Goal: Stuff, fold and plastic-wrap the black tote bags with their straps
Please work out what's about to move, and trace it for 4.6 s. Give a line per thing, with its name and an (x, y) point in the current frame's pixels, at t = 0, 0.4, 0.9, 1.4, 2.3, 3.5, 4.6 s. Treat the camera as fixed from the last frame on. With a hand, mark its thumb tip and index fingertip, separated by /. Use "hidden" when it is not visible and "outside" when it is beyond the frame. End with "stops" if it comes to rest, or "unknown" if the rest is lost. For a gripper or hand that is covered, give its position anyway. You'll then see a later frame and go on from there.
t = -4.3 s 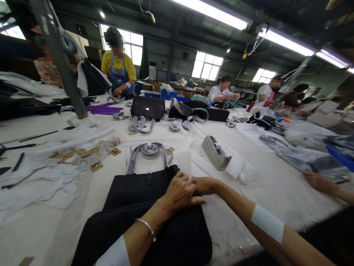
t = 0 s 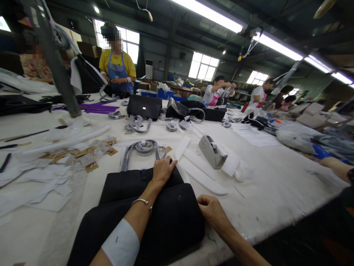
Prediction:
black tote bag: (141, 214) (140, 214) (141, 214) (141, 213) (149, 206) (150, 207) (141, 212)
white foam strip: (186, 177) (184, 176) (185, 175) (184, 175) (177, 170) (185, 172) (180, 171)
left hand: (176, 160)/(171, 162) (175, 159)/(170, 161) (174, 159)/(170, 161) (175, 160)/(170, 161) (163, 147)/(160, 152) (175, 157)/(173, 158) (174, 159)/(172, 160)
right hand: (192, 205)/(196, 210) (191, 204)/(192, 206) (192, 203)/(196, 202) (190, 202)/(193, 200) (198, 200)/(198, 191) (201, 209)/(195, 213) (196, 205)/(192, 208)

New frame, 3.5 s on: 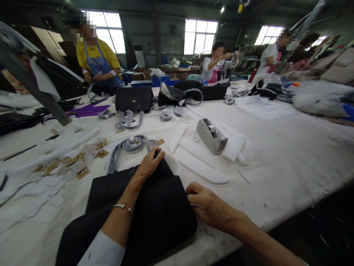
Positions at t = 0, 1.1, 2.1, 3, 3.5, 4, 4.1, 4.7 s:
black tote bag: (134, 213) (130, 216) (129, 214) (131, 208) (135, 200) (137, 192) (138, 192) (143, 188)
left hand: (164, 152)/(163, 153) (165, 153)/(163, 154) (170, 157)/(168, 155) (166, 154)/(165, 153) (165, 154)/(165, 153) (166, 152)/(164, 155) (166, 152)/(164, 155) (168, 147)/(166, 149)
right hand: (195, 206)/(186, 212) (189, 202)/(186, 204) (186, 203)/(184, 206) (182, 206)/(187, 201) (184, 204)/(186, 200) (185, 203)/(188, 192) (186, 201)/(188, 190) (192, 186)/(193, 178)

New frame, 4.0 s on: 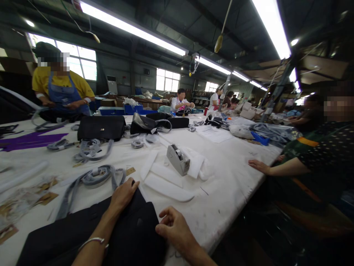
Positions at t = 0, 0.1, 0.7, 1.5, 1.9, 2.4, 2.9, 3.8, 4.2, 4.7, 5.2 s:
black tote bag: (100, 238) (100, 238) (107, 231) (105, 236) (96, 256) (96, 256) (96, 261) outside outside outside outside
white foam strip: (168, 189) (168, 189) (168, 189) (168, 189) (168, 189) (168, 189) (121, 220) hidden outside outside outside
left hand: (137, 182)/(135, 186) (137, 182)/(135, 185) (139, 176)/(138, 179) (140, 176)/(138, 178) (138, 190)/(137, 178) (137, 210)/(137, 197) (135, 207)/(137, 195) outside outside outside outside
right hand: (157, 231)/(160, 219) (157, 230)/(159, 217) (163, 212)/(164, 203) (134, 201)/(139, 185) (136, 200)/(139, 185) (165, 189)/(164, 182) unknown

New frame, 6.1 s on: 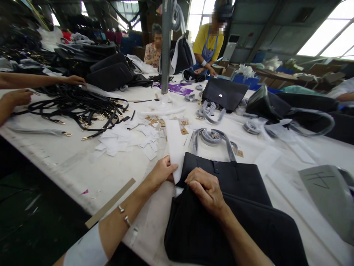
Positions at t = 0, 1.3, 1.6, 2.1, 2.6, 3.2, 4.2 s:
black tote bag: (230, 218) (231, 220) (232, 220) (230, 223) (229, 228) (225, 228) (233, 231)
white foam strip: (175, 150) (179, 151) (183, 150) (177, 157) (176, 155) (174, 150) (197, 147)
left hand: (182, 164)/(179, 160) (179, 171)/(174, 176) (180, 174)/(171, 174) (174, 186)/(172, 180) (167, 202)/(175, 196) (186, 201)/(176, 170) (193, 178)/(190, 182)
right hand: (192, 182)/(191, 192) (188, 181)/(193, 191) (188, 180)/(193, 190) (189, 168)/(187, 168) (171, 169)/(183, 172) (181, 167)/(195, 175) (196, 183)/(198, 186)

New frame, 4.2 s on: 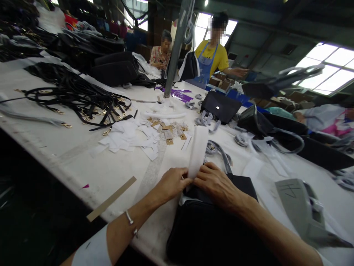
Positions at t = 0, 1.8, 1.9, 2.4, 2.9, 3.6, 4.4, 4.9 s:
black tote bag: (224, 228) (215, 211) (215, 209) (217, 203) (219, 201) (216, 210) (216, 208) (216, 206)
white foam strip: (197, 154) (199, 163) (196, 165) (189, 169) (189, 174) (182, 181) (181, 181) (180, 186)
right hand: (195, 186)/(195, 188) (201, 180)/(194, 183) (200, 181)/(193, 184) (199, 180)/(194, 185) (197, 184)/(190, 188) (190, 189)/(187, 190) (190, 188)/(187, 190) (190, 187)/(190, 188)

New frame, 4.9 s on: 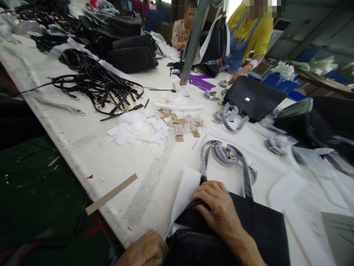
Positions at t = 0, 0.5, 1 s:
white foam strip: (182, 197) (178, 206) (184, 192)
right hand: (195, 200)/(194, 202) (192, 200)/(192, 184) (203, 187)/(200, 174)

